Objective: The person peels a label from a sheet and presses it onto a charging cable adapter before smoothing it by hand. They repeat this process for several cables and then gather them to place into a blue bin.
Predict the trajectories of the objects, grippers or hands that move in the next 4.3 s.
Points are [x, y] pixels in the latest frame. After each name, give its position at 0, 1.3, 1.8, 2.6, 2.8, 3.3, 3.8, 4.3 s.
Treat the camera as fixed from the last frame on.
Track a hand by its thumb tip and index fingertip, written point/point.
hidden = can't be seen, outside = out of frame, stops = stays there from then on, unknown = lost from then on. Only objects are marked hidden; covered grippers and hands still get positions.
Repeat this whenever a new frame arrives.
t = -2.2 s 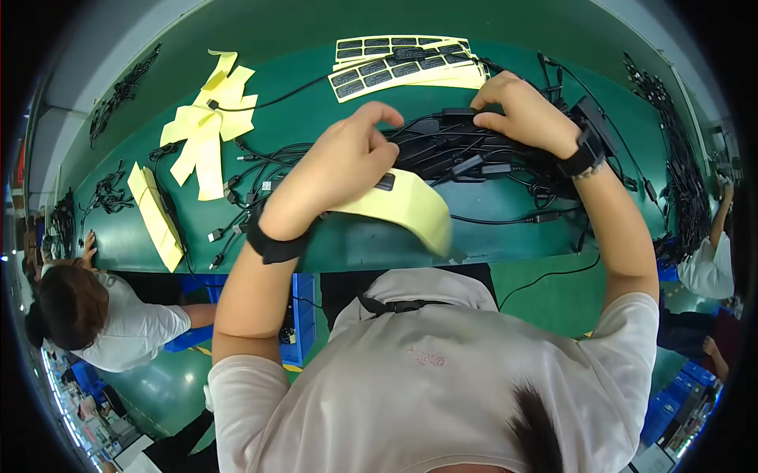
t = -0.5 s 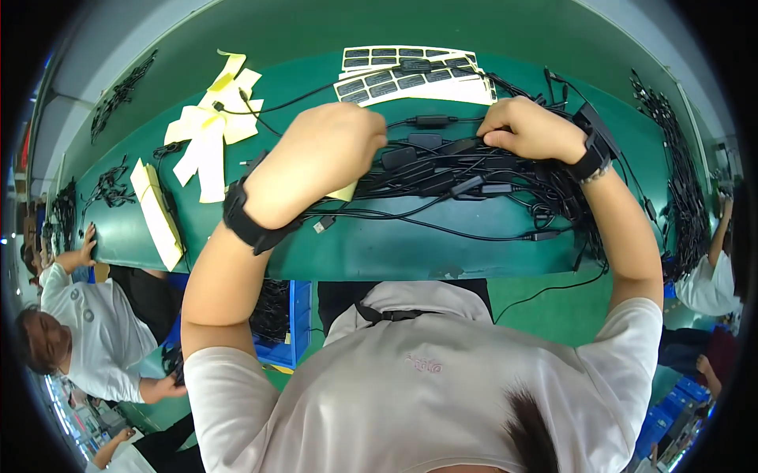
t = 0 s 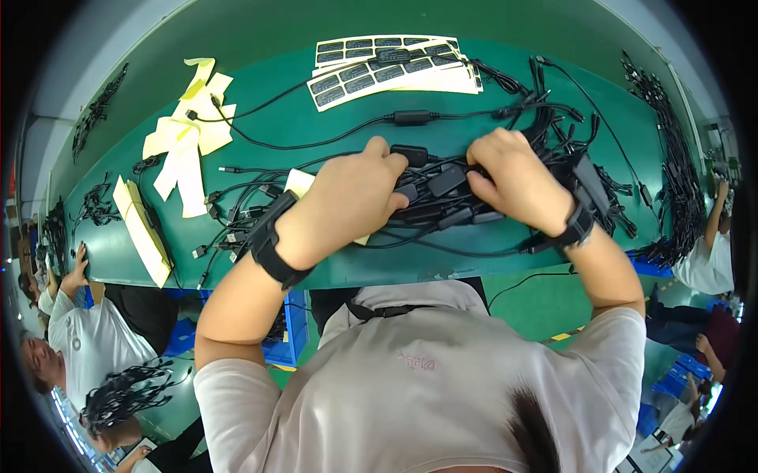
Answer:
yellow label backing strip: [301, 184] [345, 226] [287, 210] [179, 181] [194, 203] [280, 302] [330, 198] [248, 164]
black charging cable with adapter: [447, 180] [427, 148] [445, 125] [424, 101] [424, 117] stops
black charging cable with adapter: [409, 155] [409, 155] [409, 155] [409, 155] [409, 155] [406, 161] [452, 106] [346, 81]
left hand: [400, 199]/[398, 177] [366, 171]/[355, 163] [287, 152]/[277, 144] [238, 129]/[253, 114] [255, 140]/[267, 122] [330, 245]/[347, 228] [344, 125]/[347, 112] [227, 76]/[220, 70]
right hand: [479, 182]/[475, 166] [572, 130]/[571, 142] [609, 134]/[617, 136] [520, 106]/[522, 93] [513, 109]/[511, 92] [465, 162]/[461, 152] [491, 126]/[490, 121] [507, 200]/[513, 156]

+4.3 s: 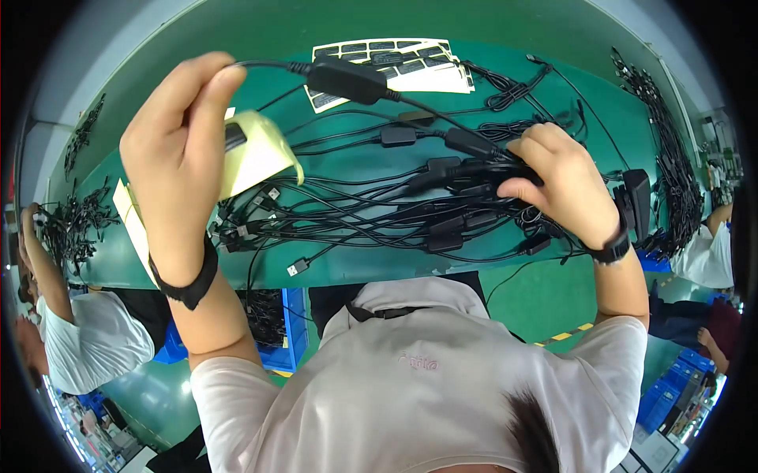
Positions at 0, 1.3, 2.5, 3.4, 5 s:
yellow label backing strip: [253, 154] [229, 221] hidden hidden [191, 4]
black charging cable with adapter: [346, 79] [309, 125] [399, 95] [417, 95] [417, 95]
black charging cable with adapter: hidden [434, 167] [434, 167] [434, 167] [536, 12]
left hand: [236, 70]/[229, 65] [212, 147]/[211, 153] [303, 127]/[312, 116] [231, 147]/[235, 127] unknown
right hand: [502, 193]/[507, 151] [543, 167]/[562, 145] [553, 93]/[555, 78] [556, 110]/[553, 89] [553, 53]/[544, 31]

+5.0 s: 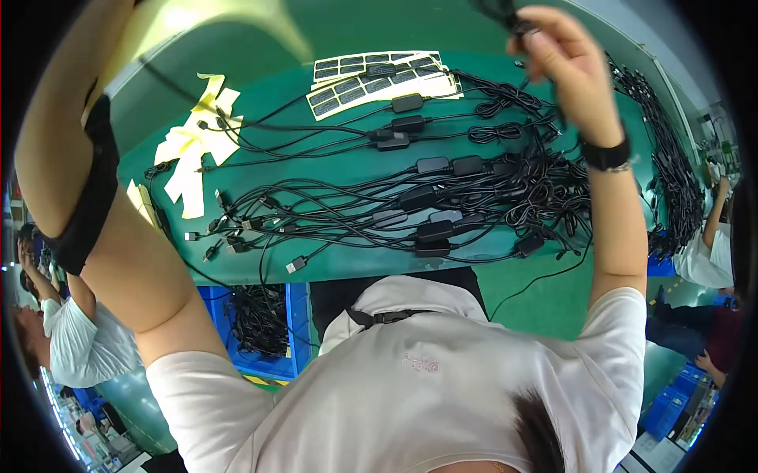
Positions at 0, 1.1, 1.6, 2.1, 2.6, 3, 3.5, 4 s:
yellow label backing strip: [207, 18] [211, 194] [427, 145] [429, 123] [409, 172] [358, 202] [375, 176] [395, 189]
black charging cable with adapter: [392, 141] [392, 141] [392, 141] [392, 141] [392, 141] [392, 141] [392, 141] [415, 126]
black charging cable with adapter: [491, 9] [393, 138] stops
black printed label: hidden hidden [419, 133] [427, 179] [434, 239] [400, 48] [396, 66] hidden
left hand: outside [216, 158]/[213, 149] [409, 127]/[408, 125] [417, 170]/[417, 169] [380, 155]/[385, 166] [348, 164]/[371, 166] [362, 129]/[374, 115] [389, 146]/[388, 130]
right hand: [527, 51]/[518, 32] [544, 111]/[539, 98] [447, 146]/[421, 82] [442, 166]/[434, 146] [469, 220]/[459, 211] [430, 109]/[407, 54] [446, 120]/[409, 69] [446, 119]/[419, 87]

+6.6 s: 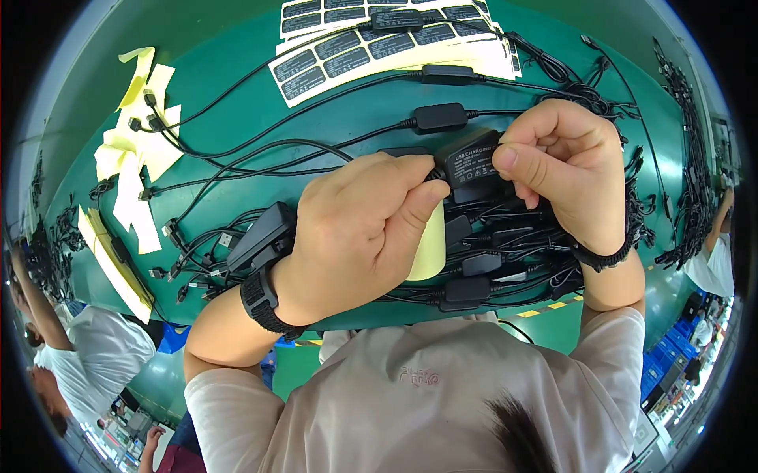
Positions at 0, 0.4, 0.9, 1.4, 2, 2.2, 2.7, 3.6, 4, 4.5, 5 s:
yellow label backing strip: [429, 242] [430, 247] [422, 234] [417, 237] [458, 146] [451, 147] [449, 140] [414, 263] [445, 249] [453, 250] [463, 253]
black charging cable with adapter: [468, 164] [469, 164] [473, 158] [453, 121] [453, 121] [453, 121] [453, 121] hidden hidden hidden hidden
black charging cable with adapter: [448, 74] [448, 74] [448, 74] [448, 74] [448, 74] [448, 74] [448, 74] [464, 119] [447, 143] [463, 139] [467, 142]
black printed label: [476, 163] [475, 162] [475, 163] [453, 121] [453, 121] [453, 121] [453, 121] hidden hidden hidden hidden
black printed label: hidden hidden hidden hidden [432, 234] [456, 225] [443, 195] outside [472, 147] stops
black printed label: hidden hidden hidden hidden [406, 230] [429, 223] hidden hidden hidden hidden hidden
left hand: [443, 189]/[424, 173] [443, 193]/[428, 176] [437, 182]/[433, 163] [381, 176]/[381, 114] [431, 184]/[426, 184] [439, 164]/[454, 176] [442, 213]/[410, 119] [390, 118]/[398, 99] [404, 140]/[397, 137] [427, 170]/[409, 152] [441, 179]/[417, 161]
right hand: [494, 154]/[505, 150] [492, 155]/[505, 148] [473, 171]/[478, 142] [459, 204]/[443, 107] [487, 193]/[482, 163] [470, 218]/[472, 178] [468, 214]/[477, 195] [506, 124]/[555, 11] [495, 143]/[492, 123] [502, 132]/[505, 126] [500, 134]/[501, 124]

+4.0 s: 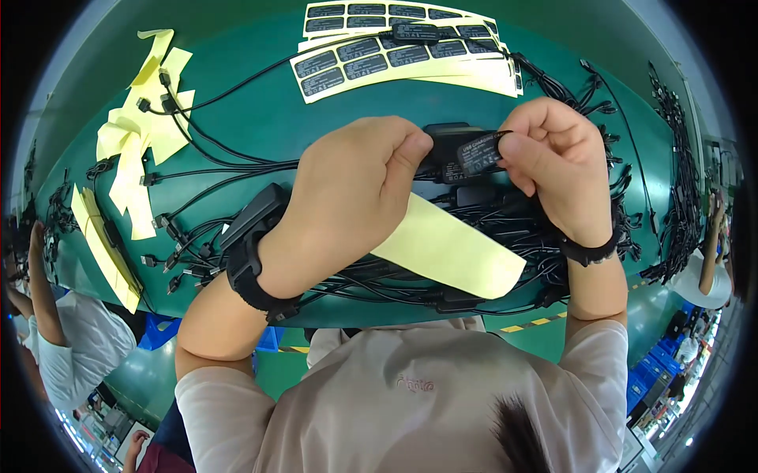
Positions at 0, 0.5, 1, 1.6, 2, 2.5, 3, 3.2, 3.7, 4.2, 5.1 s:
yellow label backing strip: [450, 246] [460, 250] [471, 253] [471, 254] [472, 254] [472, 254] [473, 249] [468, 237] [441, 198] [491, 143] [33, 146]
black charging cable with adapter: [456, 149] [473, 146] [477, 149] [478, 150] [476, 150] [474, 153] [480, 150] [464, 149] [453, 128] stops
black printed label: [480, 154] [483, 153] [481, 154] [481, 155] [481, 156] [478, 158] [482, 152] [466, 149] [450, 135] [450, 135] hidden
black printed label: hidden hidden hidden hidden hidden hidden hidden hidden hidden [472, 181] [534, 119]
left hand: [419, 142]/[412, 139] [439, 171]/[424, 154] [451, 180]/[431, 162] [453, 182]/[433, 163] [455, 181]/[434, 163] [453, 185]/[430, 170] [449, 177]/[431, 165] [438, 150]/[426, 134] [397, 116]/[400, 112] [458, 186]/[457, 184] unknown
right hand: [503, 151]/[500, 133] [509, 141]/[512, 136] [508, 143]/[509, 134] [507, 146]/[510, 137] [504, 144]/[510, 139] [499, 152]/[503, 140] [503, 132]/[507, 122] [495, 137]/[499, 139] [487, 195]/[474, 162] [484, 198]/[492, 168] [560, 150]/[572, 129]

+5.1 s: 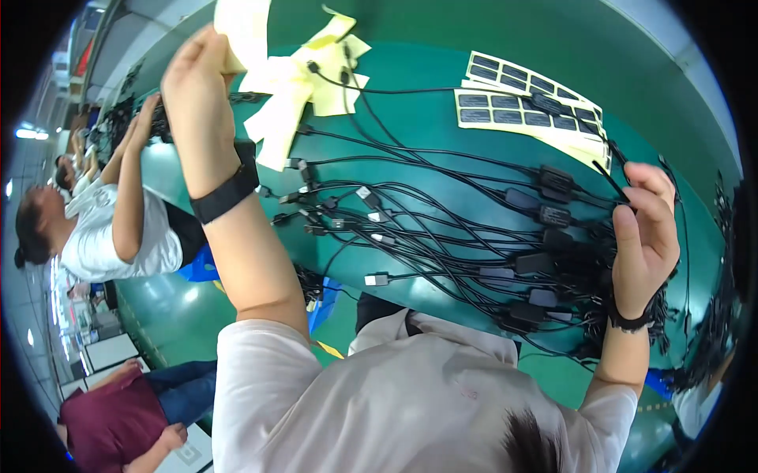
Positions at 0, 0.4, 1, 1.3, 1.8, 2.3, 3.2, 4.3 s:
yellow label backing strip: [243, 30] [203, 129] [241, 165] stops
black charging cable with adapter: hidden hidden [558, 192] [558, 192] [555, 186] [568, 182] [553, 174] [553, 174]
black charging cable with adapter: [554, 216] [554, 216] [558, 214] [555, 213] [561, 160] [544, 154] stops
black charging cable with adapter: [521, 199] [521, 199] [521, 199] [521, 199] [521, 199] [521, 199] [560, 205] [556, 208]
black printed label: [610, 181] [601, 190] [568, 157] [554, 140] [540, 104] [567, 136] [615, 212] [561, 206]
left hand: [215, 31]/[229, 26] [234, 129]/[229, 121] [530, 213]/[542, 197] [508, 207]/[518, 190] [522, 185]/[527, 176] [536, 177]/[540, 167] [544, 199]/[556, 179] [538, 207]/[543, 189]
right hand: [622, 206]/[631, 191] [613, 210]/[619, 199] [587, 233]/[584, 174] [578, 231]/[564, 171] [584, 172]/[560, 126] [587, 189]/[611, 116] [632, 208]/[632, 197] [576, 204]/[579, 204]

